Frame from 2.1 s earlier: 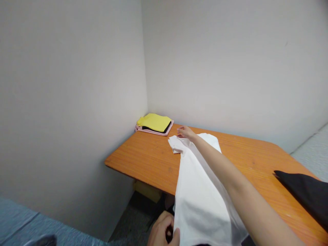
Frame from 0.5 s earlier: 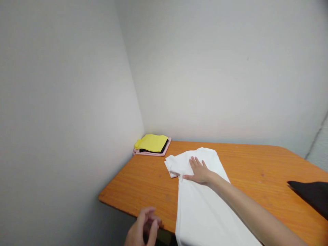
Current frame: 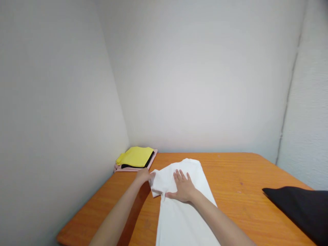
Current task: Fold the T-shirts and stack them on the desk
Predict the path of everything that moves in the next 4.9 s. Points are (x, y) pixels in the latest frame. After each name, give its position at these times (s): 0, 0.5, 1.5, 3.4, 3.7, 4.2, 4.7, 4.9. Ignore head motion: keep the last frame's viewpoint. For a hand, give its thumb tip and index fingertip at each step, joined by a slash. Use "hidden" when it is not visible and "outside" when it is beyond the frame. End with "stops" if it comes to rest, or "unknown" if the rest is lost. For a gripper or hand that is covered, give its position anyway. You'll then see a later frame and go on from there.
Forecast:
white T-shirt: (183, 206) (183, 209) (190, 219) (201, 244) (195, 202) (193, 208) (215, 226) (224, 230)
left hand: (154, 173)/(151, 173) (161, 161)/(159, 162) (181, 193)/(179, 182) outside/(156, 238) (168, 169)/(166, 172) (179, 186)/(172, 187) unknown
right hand: (167, 194)/(175, 173) (166, 192)/(174, 175) (182, 185)/(184, 174) outside (215, 176)/(220, 182) (221, 231)/(226, 230) (257, 243)/(261, 244) (277, 235)/(286, 236)

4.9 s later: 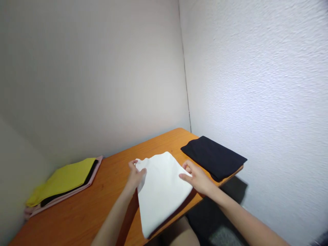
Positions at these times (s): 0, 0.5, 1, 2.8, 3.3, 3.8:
white T-shirt: (161, 190) (203, 136) (215, 154) (172, 151) stops
yellow T-shirt: (64, 180) (64, 180) (64, 180) (63, 178) (50, 171) hidden
left hand: (144, 166)/(138, 158) (180, 129)/(176, 124) (195, 149)/(188, 139) (81, 180)/(76, 181) (63, 179)/(67, 178) unknown
right hand: (180, 173)/(184, 171) (227, 128)/(226, 127) (238, 147)/(234, 144) unknown

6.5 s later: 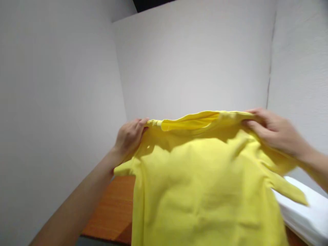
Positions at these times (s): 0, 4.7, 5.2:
yellow T-shirt: (205, 191) (186, 216) (188, 210)

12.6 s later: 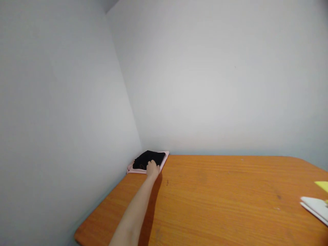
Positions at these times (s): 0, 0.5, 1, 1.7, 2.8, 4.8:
black T-shirt with heart print: (149, 159) (155, 149) (187, 239) (156, 245) outside outside
left hand: (159, 166)/(156, 164) (151, 145)/(151, 145) (147, 229)/(163, 229) (188, 245)/(178, 236) (132, 192)/(138, 187) unknown

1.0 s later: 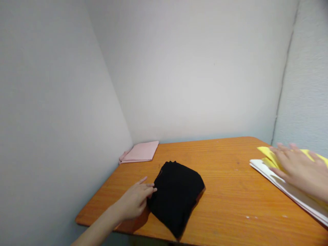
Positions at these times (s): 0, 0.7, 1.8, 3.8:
black T-shirt with heart print: (176, 195) (151, 204) outside (201, 200)
left hand: (144, 198)/(157, 196) (177, 200)/(169, 198) (131, 171)/(134, 167) unknown
right hand: (269, 162)/(265, 153) (183, 201)/(185, 196) unknown

